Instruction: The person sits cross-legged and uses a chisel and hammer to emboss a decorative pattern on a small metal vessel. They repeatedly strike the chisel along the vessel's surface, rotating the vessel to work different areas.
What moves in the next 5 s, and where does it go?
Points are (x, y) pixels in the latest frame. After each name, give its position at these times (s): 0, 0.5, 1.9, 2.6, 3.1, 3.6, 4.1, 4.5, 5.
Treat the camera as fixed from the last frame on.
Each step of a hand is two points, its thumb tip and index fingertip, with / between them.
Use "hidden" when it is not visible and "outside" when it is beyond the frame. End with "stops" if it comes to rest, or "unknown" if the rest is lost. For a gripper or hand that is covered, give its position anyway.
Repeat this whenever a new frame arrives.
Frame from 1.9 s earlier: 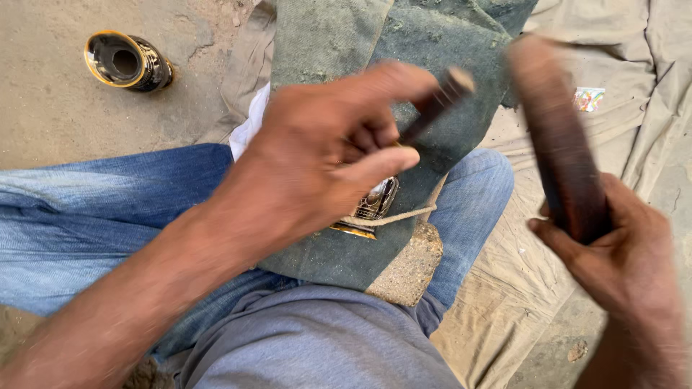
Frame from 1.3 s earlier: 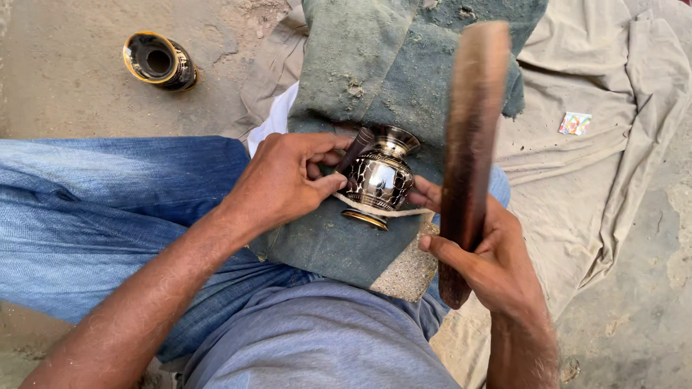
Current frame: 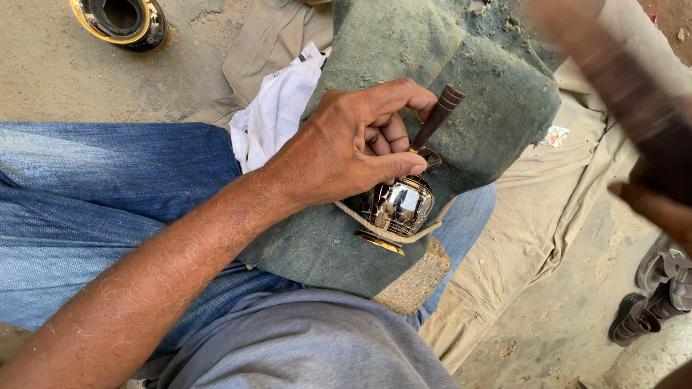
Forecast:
dark-handled chisel: (435, 121) (455, 171) (461, 194) (460, 191) (464, 180) (457, 181) (461, 184) stops
wooden mallet stick: (627, 97) (623, 267) (608, 220) (650, 258) (566, 260) (585, 239) (565, 188) (578, 193) (533, 214)
left hand: (419, 167)/(436, 113) (434, 207)/(457, 163) (429, 221)/(473, 182) (423, 217)/(465, 179) (441, 210)/(468, 163) (425, 209)/(460, 167) stops
right hand: (597, 196)/(618, 174) (627, 222)/(628, 229) (559, 276)/(586, 247) (571, 275)/(594, 247) (502, 240)/(544, 225) (525, 241)/(567, 198) (519, 239)/(545, 217) (526, 243)/(552, 214) (523, 251)/(542, 225)

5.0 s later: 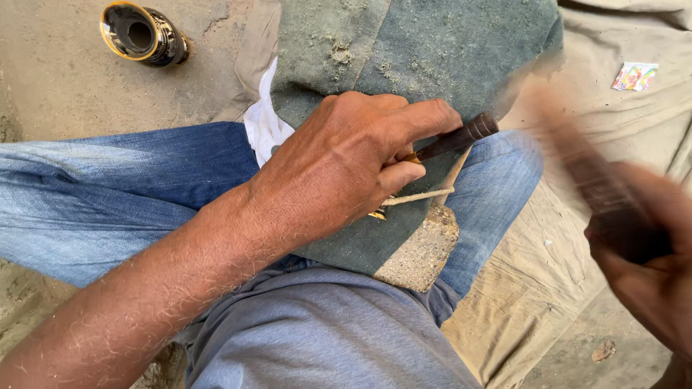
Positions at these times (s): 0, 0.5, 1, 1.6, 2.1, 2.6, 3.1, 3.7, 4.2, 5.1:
dark-handled chisel: (455, 139) (447, 143) (452, 144) (456, 139) (452, 141) (453, 146) (438, 129) (447, 137) stops
wooden mallet stick: (595, 178) (672, 135) (583, 175) (639, 158) (591, 176) (672, 165) outside (580, 136) (641, 107) (684, 128)
left hand: (422, 176)/(448, 127) (420, 178)/(447, 130) (421, 179)/(449, 128) (424, 174)/(455, 119) (421, 176)/(455, 117) (421, 180)/(456, 123) (418, 172)/(443, 111) (417, 178)/(445, 114) (419, 177)/(448, 111) (419, 179)/(442, 119)
right hand: (585, 226)/(607, 191) (584, 204)/(622, 160) (598, 226)/(614, 181) (595, 228)/(631, 184) (594, 234)/(618, 186) (608, 239)/(667, 201) (624, 196)/(678, 135) (569, 206)/(585, 153) (584, 200)/(607, 156) (605, 211)/(637, 202)

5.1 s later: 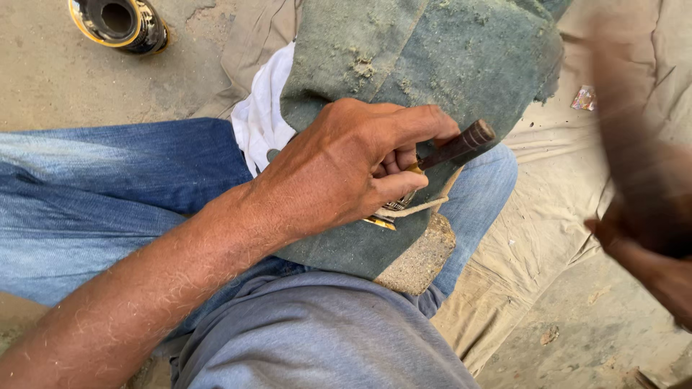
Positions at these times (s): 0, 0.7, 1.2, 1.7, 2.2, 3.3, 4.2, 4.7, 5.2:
dark-handled chisel: (454, 147) (452, 148) (453, 144) (453, 144) (455, 144) (451, 138) (445, 143) (453, 132) (462, 144)
wooden mallet stick: (633, 146) (596, 157) (683, 133) (599, 160) (681, 131) (661, 127) (684, 112) (688, 145) (645, 158)
left hand: (423, 189)/(450, 133) (423, 185)/(453, 123) (421, 186)/(457, 127) (423, 183)/(457, 120) (424, 180)/(461, 121) (423, 177)/(451, 113) (418, 183)/(450, 121) (421, 175)/(454, 121) (424, 175)/(458, 132)
right hand: (567, 216)/(592, 208) (597, 226)/(612, 189) (610, 228)/(624, 181) (617, 243)/(622, 222) (607, 241)/(614, 224) (612, 220)/(626, 211) (614, 268)/(606, 224) (590, 228)/(625, 255) (594, 240)/(614, 225)

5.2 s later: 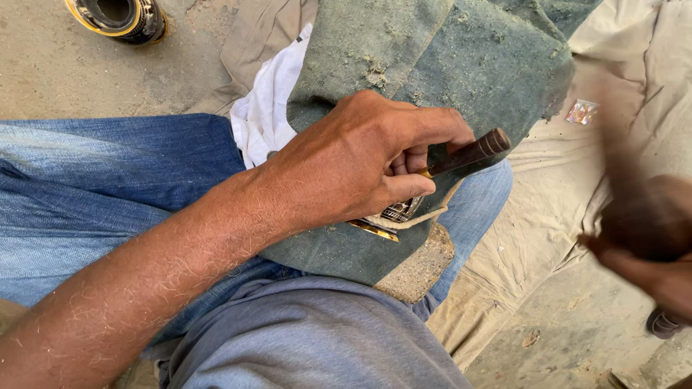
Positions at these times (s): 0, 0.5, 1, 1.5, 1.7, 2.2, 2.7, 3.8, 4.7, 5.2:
dark-handled chisel: (467, 157) (462, 158) (461, 148) (463, 153) (462, 148) (436, 64) (462, 128) (475, 157) stops
wooden mallet stick: (633, 173) (586, 178) (636, 262) (674, 174) (641, 238) (630, 297) (621, 168) (542, 181) (623, 161) (596, 167)
left hand: (427, 185)/(464, 144) (426, 197)/(465, 136) (433, 190)/(467, 135) (431, 190)/(468, 140) (428, 187)/(462, 133) (411, 141)/(423, 62) (434, 170)/(462, 118) (440, 176)/(472, 146) (442, 180)/(484, 150) (435, 182)/(479, 143)
right hand: (580, 250)/(600, 236) (590, 223)/(611, 228) (646, 207)/(645, 233) (605, 205)/(635, 193) (643, 204)/(664, 215) (573, 269)/(636, 248) (526, 214)/(574, 199) (532, 230)/(542, 212) (543, 229)/(555, 214) (542, 224)/(564, 199)

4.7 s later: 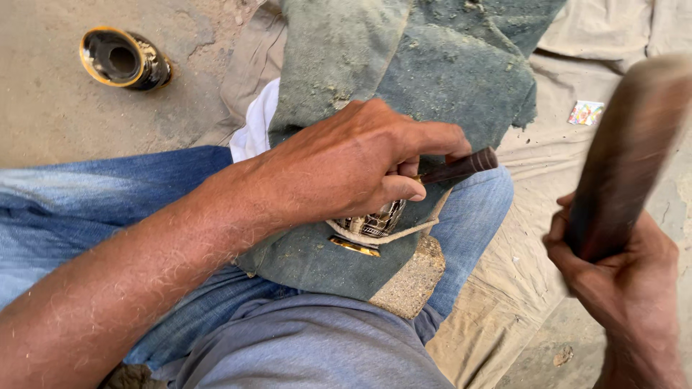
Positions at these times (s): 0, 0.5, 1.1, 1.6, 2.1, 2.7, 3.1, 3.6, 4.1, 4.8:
dark-handled chisel: (457, 169) (457, 169) (455, 165) (456, 161) (454, 161) (451, 155) (458, 160) (455, 159) (456, 158) (450, 153)
wooden mallet stick: (625, 162) (593, 170) (606, 162) (579, 177) (622, 145) (613, 145) (581, 159) (575, 185) (569, 178) (651, 172)
left hand: (426, 193)/(464, 161) (420, 196)/(459, 155) (426, 193)/(468, 150) (426, 191)/(464, 148) (418, 192)/(453, 155) (420, 190)/(455, 147) (425, 190)/(467, 143) (419, 192)/(457, 146) stops
right hand: (548, 237)/(559, 220) (544, 231)/(564, 204) (547, 233)/(571, 207) (547, 229)/(566, 205) (560, 222)/(581, 189) (564, 218)/(586, 187) (556, 234)/(571, 213) (561, 229)/(584, 197) (566, 230)/(583, 209) (559, 217)/(590, 193)

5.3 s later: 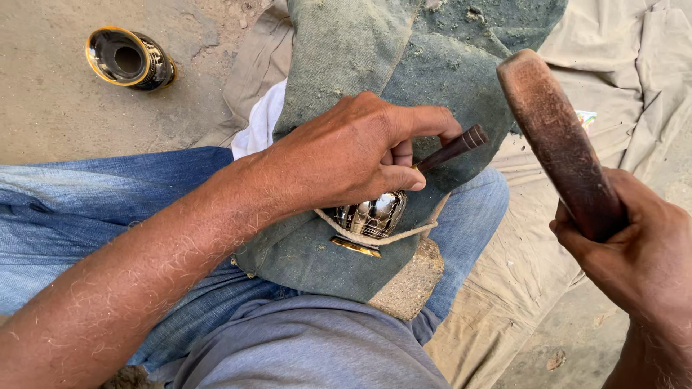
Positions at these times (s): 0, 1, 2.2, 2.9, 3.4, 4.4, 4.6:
dark-handled chisel: (450, 150) (447, 147) (298, 163) (284, 122) (417, 150) (428, 140) (432, 154)
wooden mallet stick: (562, 149) (639, 128) (475, 227) (464, 218) (464, 224) (601, 149) (619, 149)
left hand: (420, 186)/(456, 139) (417, 184)/(452, 136) (319, 189)/(308, 158) (276, 137)/(285, 112) (405, 175)/(417, 141) (400, 184)/(431, 130) (403, 187)/(441, 139)
right hand: (560, 228)/(573, 209) (560, 219)/(576, 186) (444, 242)/(455, 229) (437, 233)/(447, 220) (435, 242)/(445, 226) (533, 224)/(566, 199) (545, 216)/(566, 196)

